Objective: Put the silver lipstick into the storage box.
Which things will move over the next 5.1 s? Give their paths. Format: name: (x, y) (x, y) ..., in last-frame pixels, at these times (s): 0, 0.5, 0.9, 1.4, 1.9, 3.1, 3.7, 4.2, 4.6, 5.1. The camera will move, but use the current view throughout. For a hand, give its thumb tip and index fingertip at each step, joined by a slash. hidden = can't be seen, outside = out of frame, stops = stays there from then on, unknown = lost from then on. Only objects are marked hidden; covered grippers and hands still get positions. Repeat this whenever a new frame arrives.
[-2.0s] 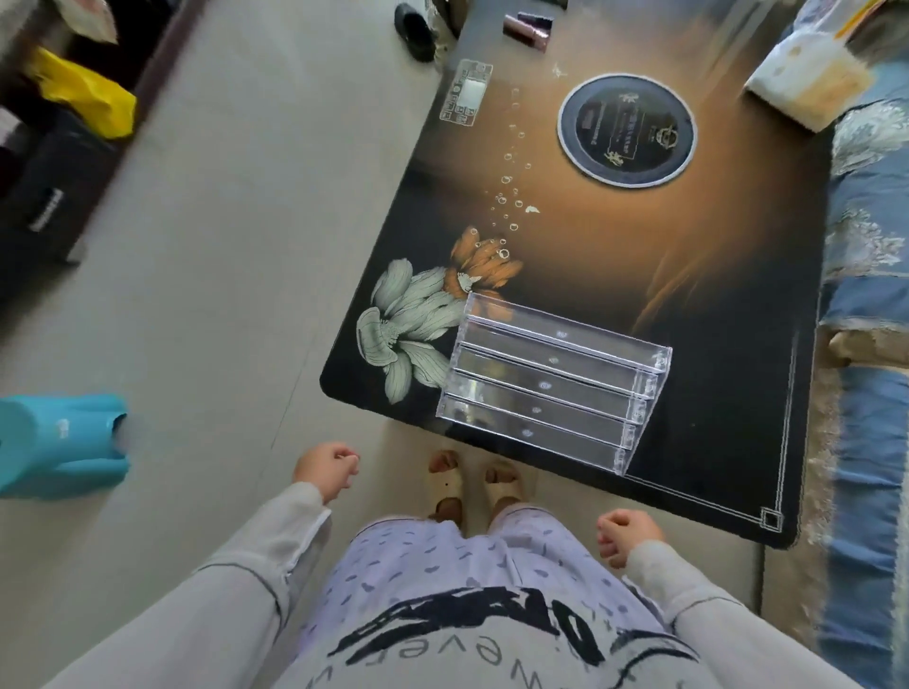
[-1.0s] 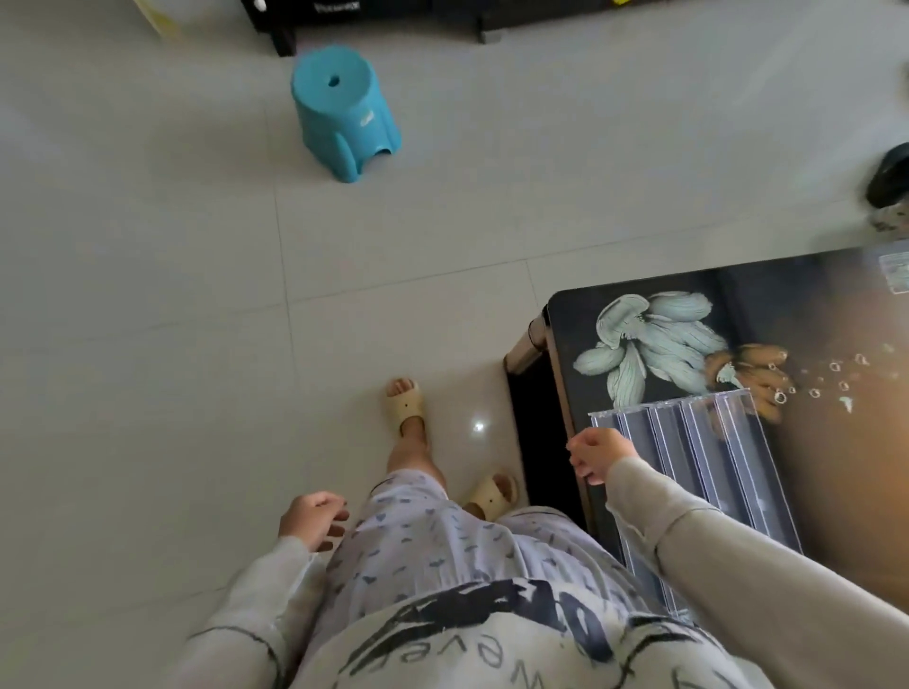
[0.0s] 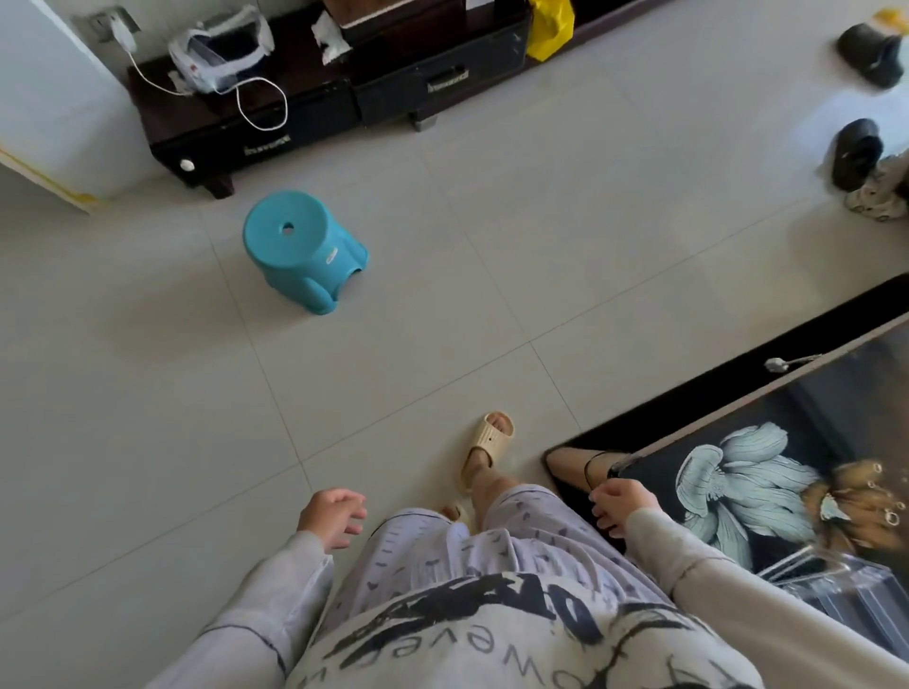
left hand: (357, 499)/(364, 502) (389, 347)/(398, 352) (472, 171)/(480, 167) (553, 122)/(560, 121) (654, 70)/(658, 74) outside outside outside outside outside
right hand: (596, 498)/(589, 504) (622, 363)/(612, 361) (622, 361)/(619, 346) (667, 298)/(662, 288) (812, 189)/(824, 167) outside outside outside outside outside

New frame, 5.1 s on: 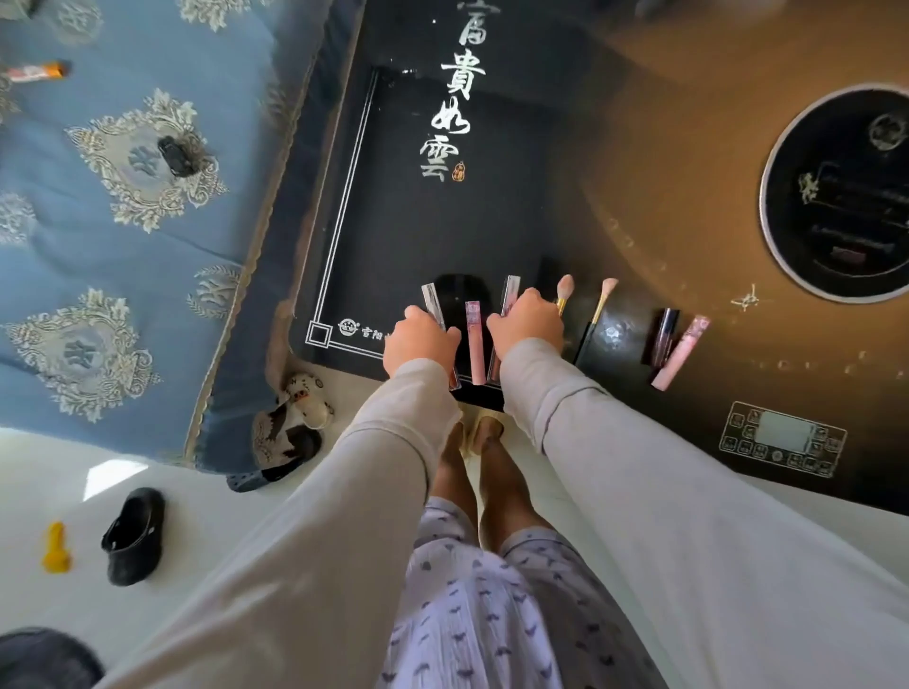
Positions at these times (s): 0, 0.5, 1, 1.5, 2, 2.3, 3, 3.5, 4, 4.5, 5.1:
silver lipstick with red base: (436, 315) (431, 328) (379, 461) (447, 440) (593, 476) (658, 537) (830, 606) outside outside outside outside
silver lipstick with coral base: (506, 313) (516, 342) (641, 465) (671, 590) outside outside outside outside outside outside outside
left hand: (445, 328)/(420, 328) (428, 346)/(418, 340) (376, 476)/(380, 477) (435, 441)/(438, 448) (599, 486)/(585, 459) (672, 549)/(653, 520) (831, 616)/(808, 584) outside outside outside outside
right hand: (498, 312)/(517, 306) (512, 327)/(525, 330) (633, 452)/(649, 468) (674, 578)/(669, 581) outside outside outside outside outside outside outside

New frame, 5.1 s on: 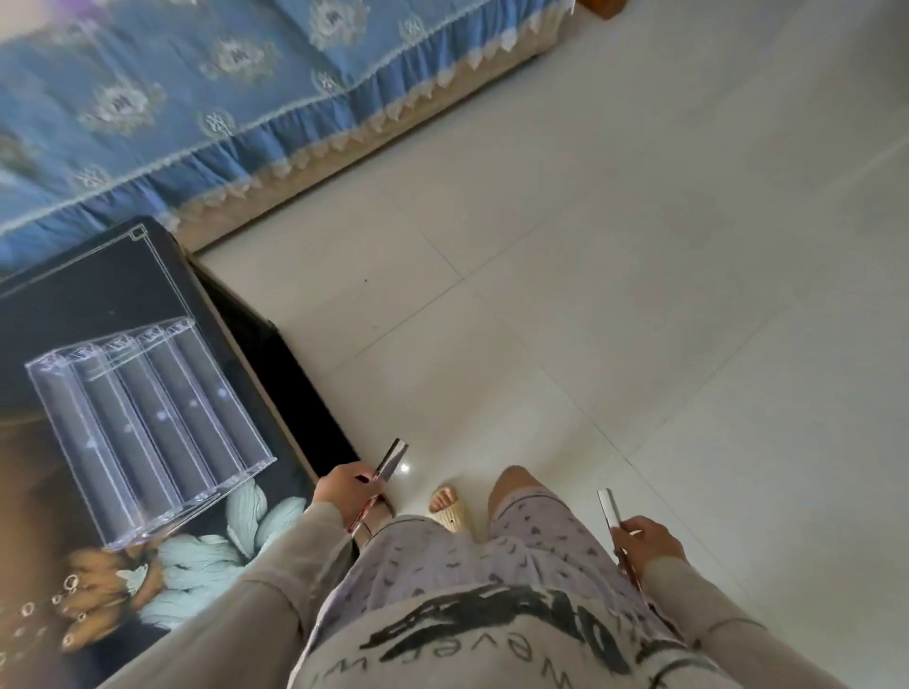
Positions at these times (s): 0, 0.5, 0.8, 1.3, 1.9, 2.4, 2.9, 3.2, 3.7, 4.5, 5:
silver lipstick with red base: (381, 477) (363, 427) (360, 410) (277, 379) (291, 401) (284, 391) (41, 475) (4, 497) (40, 494) (45, 489) (46, 489)
silver lipstick with coral base: (618, 534) (553, 327) (496, 249) (395, 215) (248, 221) (200, 249) outside outside outside outside outside
left hand: (380, 482)/(379, 482) (367, 441)/(368, 440) (372, 417)/(374, 416) (279, 379)/(288, 381) (298, 393)/(305, 400) (280, 383)/(285, 390) (47, 459)/(45, 474) (12, 480)/(0, 500) (53, 482)/(42, 492) (57, 475)/(46, 489) (60, 474)/(45, 484)
right hand: (614, 531)/(614, 537) (545, 325)/(549, 332) (487, 249)/(491, 254) (391, 218)/(399, 220) (254, 227)/(246, 219) (199, 255)/(199, 254) (14, 336)/outside outside outside (2, 373)/outside (4, 371)/outside

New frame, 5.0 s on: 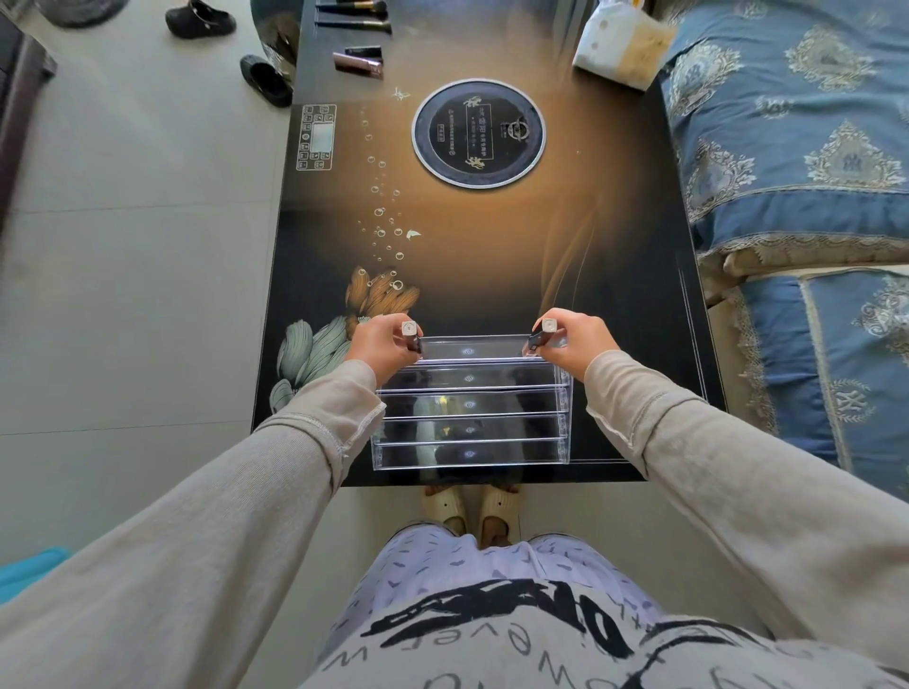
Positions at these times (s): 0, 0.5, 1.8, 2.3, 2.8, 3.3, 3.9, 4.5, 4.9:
left hand: (416, 354)/(418, 339) (403, 367)/(400, 332) (421, 353)/(421, 343) (420, 353)/(421, 343) (420, 352)/(420, 345) (420, 353)/(419, 346) (384, 448)/(383, 430) (335, 569)/(341, 567) outside/(385, 676)
right hand: (536, 346)/(536, 331) (552, 360)/(550, 329) (532, 347)/(529, 338) (532, 350)/(532, 333) (530, 347)/(528, 336) (530, 347)/(528, 331) (578, 453)/(573, 436) (582, 547)/(576, 543) (557, 512)/(551, 518)

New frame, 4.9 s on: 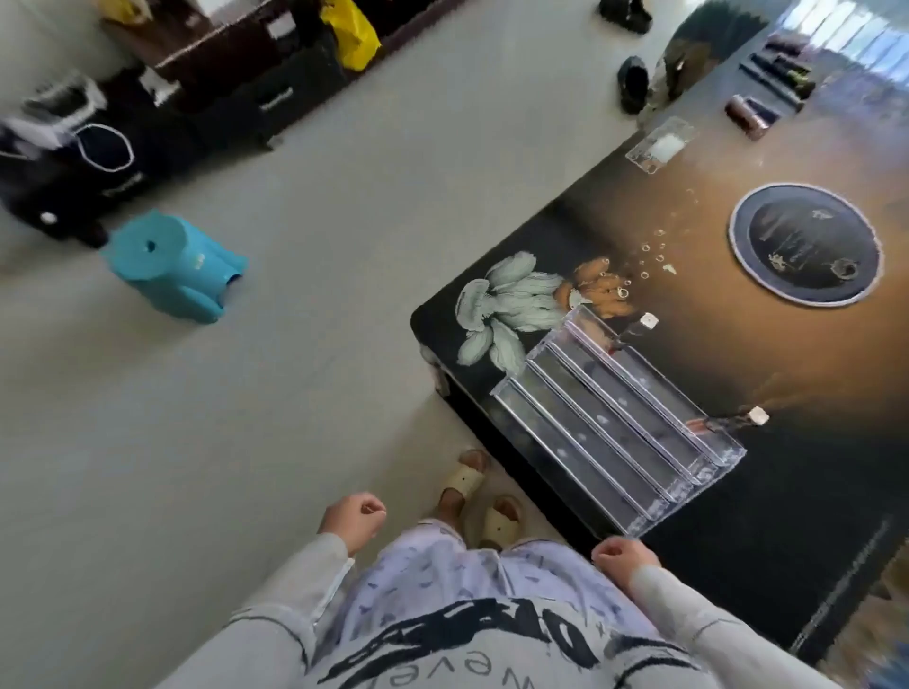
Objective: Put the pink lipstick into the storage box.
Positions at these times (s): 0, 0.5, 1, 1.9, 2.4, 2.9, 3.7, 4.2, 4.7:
left hand: (379, 518)/(387, 517) (310, 678)/(323, 675) (177, 527)/(175, 522) (173, 301)/(173, 291) (253, 144)/(256, 138) (338, 71)/(340, 62) (476, 14)/(481, 7) outside outside
right hand: (600, 560)/(588, 560) (487, 473)/(476, 480) (411, 435)/(402, 438) (357, 234)/(354, 241) (396, 196)/(390, 193) (421, 173)/(418, 173) (573, 77)/(572, 70) (600, 78)/(603, 73) (674, 69)/(682, 47)

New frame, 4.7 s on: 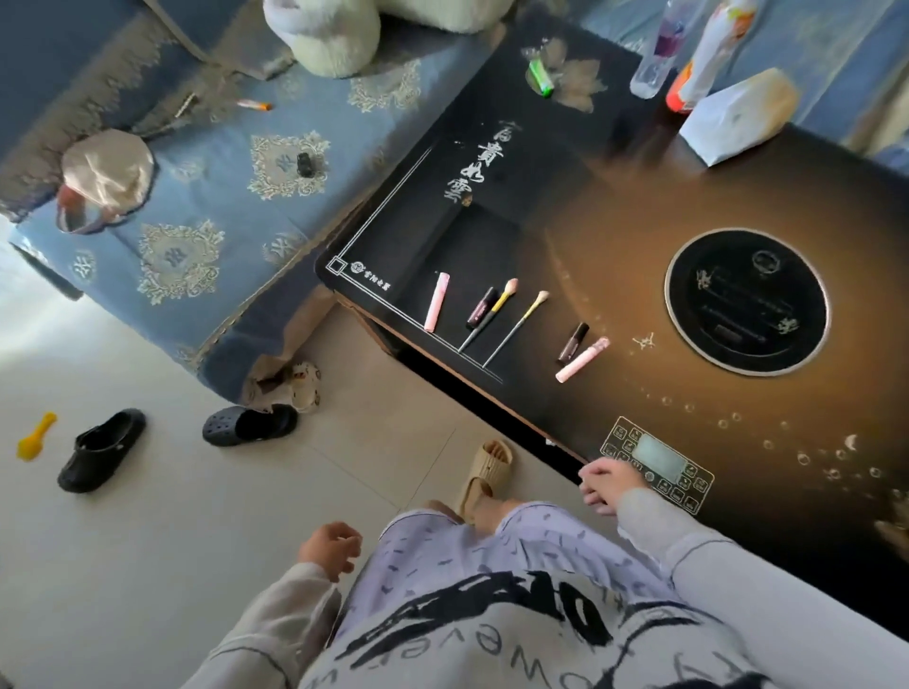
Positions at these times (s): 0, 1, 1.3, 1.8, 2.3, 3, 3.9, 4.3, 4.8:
pink square lipstick: (438, 301) (438, 301) (436, 303) (405, 339) (374, 374) (525, 424) (755, 643) outside outside
pink round lipstick: (582, 359) (582, 359) (579, 366) (582, 420) (602, 504) outside outside outside outside
left hand: (349, 546)/(359, 545) (434, 297)/(420, 290) (438, 286)/(423, 282) (417, 315)/(412, 318) (379, 378)/(378, 373) (532, 434)/(536, 429) (765, 666)/(758, 641) outside outside
right hand: (591, 482)/(582, 484) (583, 358)/(585, 365) (582, 350)/(592, 364) (578, 406)/(582, 407) (600, 486)/(600, 493) outside outside outside outside

